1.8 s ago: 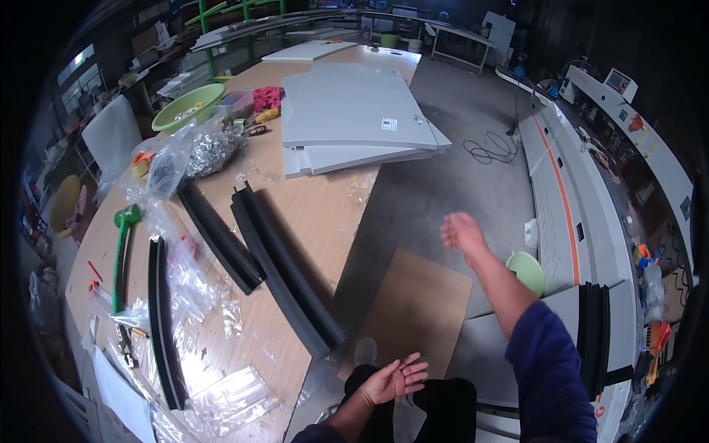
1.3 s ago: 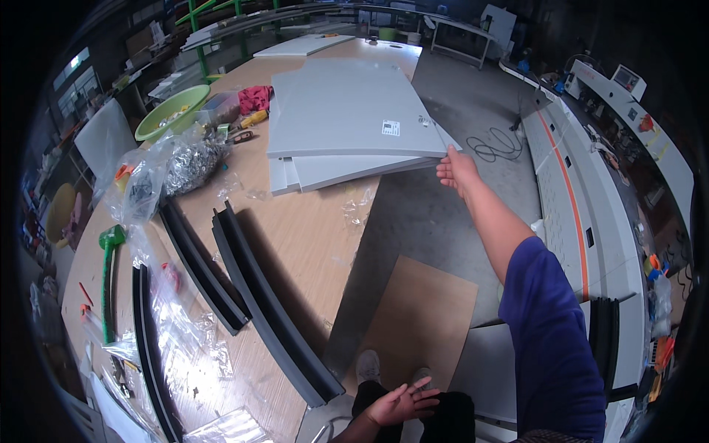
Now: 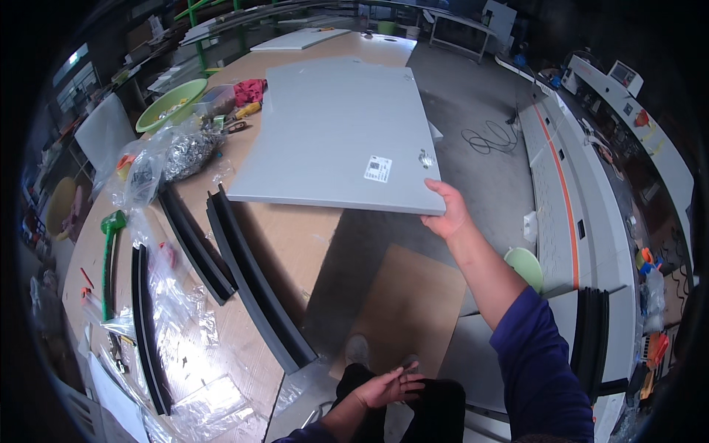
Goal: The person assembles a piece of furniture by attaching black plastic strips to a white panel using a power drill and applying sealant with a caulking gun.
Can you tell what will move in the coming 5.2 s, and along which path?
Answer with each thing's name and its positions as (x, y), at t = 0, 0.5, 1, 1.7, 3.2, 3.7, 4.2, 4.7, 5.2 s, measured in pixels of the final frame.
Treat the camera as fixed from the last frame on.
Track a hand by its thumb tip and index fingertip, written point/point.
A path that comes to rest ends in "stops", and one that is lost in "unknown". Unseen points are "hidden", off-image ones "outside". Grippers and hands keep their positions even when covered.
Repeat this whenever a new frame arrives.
white panel with QR label: (341, 135) (391, 198) (465, 311) (482, 354) (443, 355) (442, 352) (443, 354) (452, 353) (441, 365)
left hand: (401, 367)/(418, 366) (362, 322)/(390, 290) (380, 401)/(387, 360) (375, 435)/(388, 394) (349, 436)/(358, 398) (333, 435)/(342, 392) (332, 434)/(343, 392) (328, 433)/(339, 391) outside/(348, 409)
right hand: (431, 178)/(420, 176) (485, 280)/(469, 259) (479, 417)/(482, 381) (477, 438)/(481, 406) (469, 422)/(461, 404) (463, 431)/(456, 409) (464, 434)/(459, 411) (467, 440)/(465, 415) (468, 440)/(464, 414)

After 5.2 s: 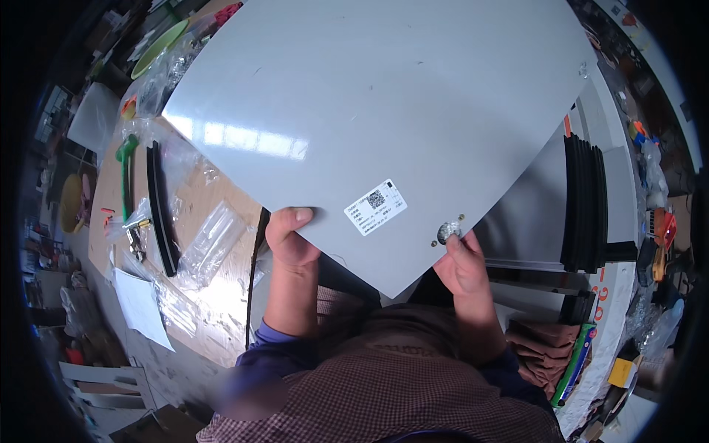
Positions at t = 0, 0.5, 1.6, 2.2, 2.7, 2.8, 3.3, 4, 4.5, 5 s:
white panel with QR label: (385, 113) (373, 116) (378, 151) (443, 214) (439, 203) (460, 193) (498, 179) (491, 104) (364, 54) (363, 94)
left hand: (299, 217)/(312, 170) (298, 205)/(311, 164) (351, 208)/(354, 181) (395, 219)/(422, 202) (439, 177)/(458, 159) (459, 141)/(477, 118) (495, 96)/(410, 24) (295, 40)/(323, 51) (192, 165)/(223, 123) (252, 213)/(284, 181)
right hand: (451, 238)/(442, 207) (441, 235)/(425, 208) (392, 259)/(391, 258) (477, 200)/(499, 170) (481, 244)/(490, 227) (498, 246)/(508, 226) (561, 291)/(569, 264) (615, 177)/(630, 166) (507, 205)/(518, 202) (561, 180)/(544, 174)

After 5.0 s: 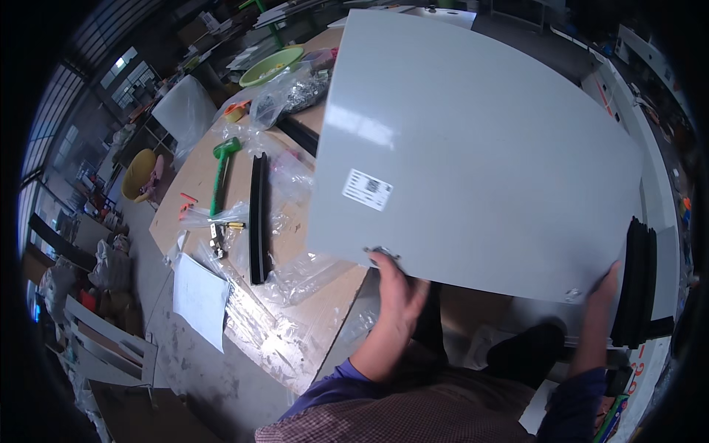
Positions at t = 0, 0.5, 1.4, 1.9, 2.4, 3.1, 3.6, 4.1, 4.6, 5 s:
white panel with QR label: (476, 166) (490, 187) (494, 191) (490, 190) (486, 190) (466, 176) (479, 187) (554, 256) (534, 260) (494, 269)
left hand: (372, 250)/(402, 229) (434, 292)/(454, 276) (443, 294)/(461, 276) (439, 294)/(457, 277) (435, 294)/(453, 277) (387, 285)/(407, 257) (392, 240)/(402, 223) (467, 263)/(463, 247) (471, 202)/(474, 199) (470, 188)/(485, 201)
right hand: (620, 261)/(606, 256) (655, 227)/(644, 230) (653, 229)/(643, 231) (651, 229)/(643, 232) (648, 229)/(640, 233) (610, 241)/(601, 241) (522, 276)/(521, 278) (581, 265)/(592, 244) (538, 333)/(547, 322) (478, 361)/(485, 363)

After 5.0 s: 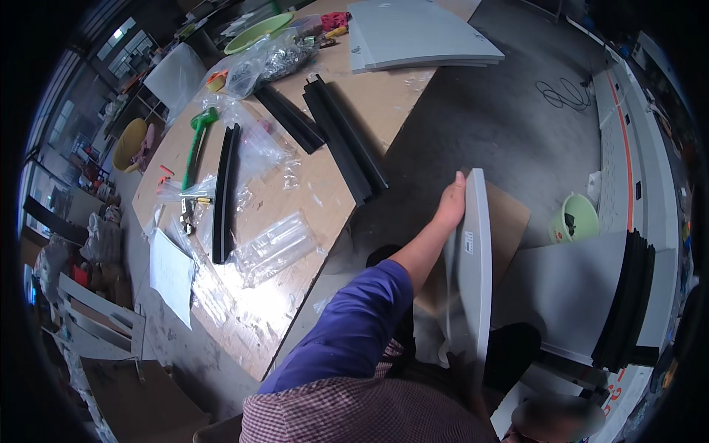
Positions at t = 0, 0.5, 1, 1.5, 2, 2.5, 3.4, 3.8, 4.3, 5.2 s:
white panel with QR label: (469, 271) (474, 267) (485, 280) (454, 298) (470, 291) (470, 291) (487, 299) (487, 299) (482, 288) (482, 288)
black plastic strip: (336, 144) (336, 144) (336, 144) (336, 144) (336, 143) (535, 247) (503, 302) (502, 301) (435, 247) (297, 209)
black plastic strip: (351, 133) (351, 133) (351, 133) (351, 133) (351, 133) (351, 133) (351, 133) (351, 133) (351, 133) (383, 158)
left hand: (457, 171)/(473, 187) (475, 185)/(490, 201) (497, 246)/(494, 233) (437, 258)/(435, 244) (352, 159)/(340, 149) (478, 334)/(493, 297) (441, 367)/(467, 319) (442, 369)/(467, 320) (446, 300)/(442, 275) (355, 234)/(338, 202)
right hand: (450, 356)/(458, 359) (433, 356)/(444, 354) (435, 359)/(456, 349) (441, 380)/(485, 328) (495, 358)/(518, 327) (518, 293)/(531, 268) (507, 317)/(507, 299) (508, 313)/(507, 297) (465, 293)/(465, 270) (409, 264)/(427, 233)

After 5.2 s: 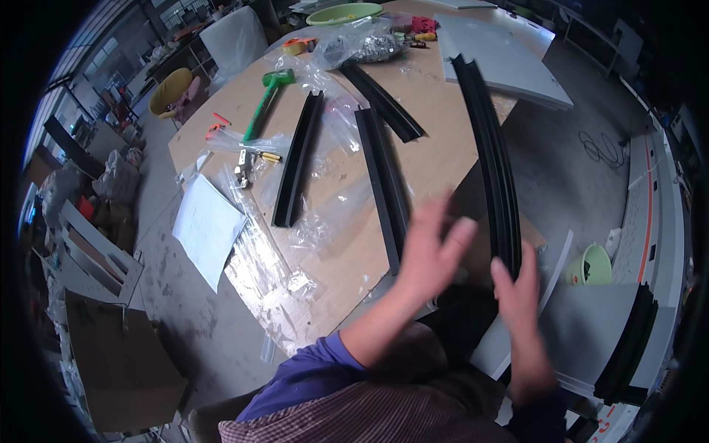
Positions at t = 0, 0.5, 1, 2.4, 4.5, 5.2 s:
black plastic strip: (495, 166) (577, 311) (548, 312) (551, 317) (552, 307) (550, 305)
left hand: (460, 226)/(447, 193) (487, 367)/(505, 317) (472, 375)/(506, 332) unknown
right hand: (491, 265)/(507, 242) (557, 340)/(558, 333) (538, 341)/(544, 327) (543, 337)/(550, 323) (528, 332)/(548, 315) (530, 330)/(549, 314)

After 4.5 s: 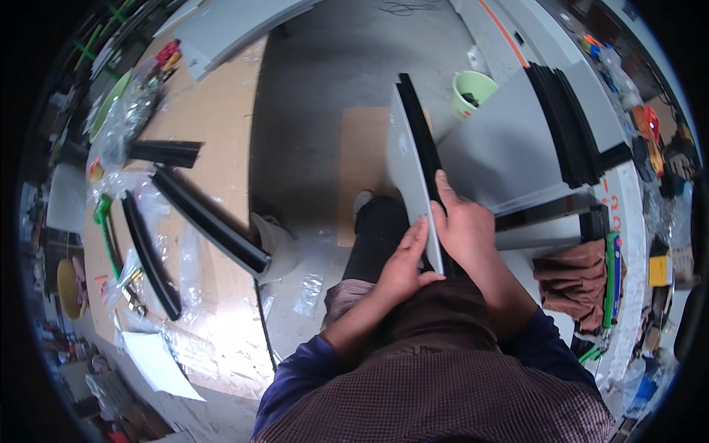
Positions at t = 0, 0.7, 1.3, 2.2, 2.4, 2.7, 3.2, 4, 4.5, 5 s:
white panel with QR label: (410, 177) (406, 175) (420, 182) (422, 176) (424, 179) (424, 179) (429, 171) (435, 165) (436, 162) (420, 184)
black plastic strip: (428, 166) (426, 166) (442, 176) (447, 168) (451, 166) (454, 162) (469, 148) (454, 153) (448, 155) (588, 118)
left hand: (439, 278)/(425, 218) (443, 275)/(442, 230) (445, 271)/(444, 226) (452, 271)/(453, 228) (454, 270)/(460, 229) (458, 264)/(466, 232) (469, 247)/(478, 218) (420, 92)/(420, 92) (414, 84)/(417, 93) (414, 91)/(413, 90)
right hand: (435, 205)/(441, 172) (435, 202)/(440, 171) (464, 263)/(461, 241) (459, 266)/(461, 252) (464, 270)/(467, 260) (486, 259)/(489, 229) (487, 239)/(494, 233) (459, 243)/(470, 226) (462, 233)/(467, 224) (583, 155)/(585, 153)

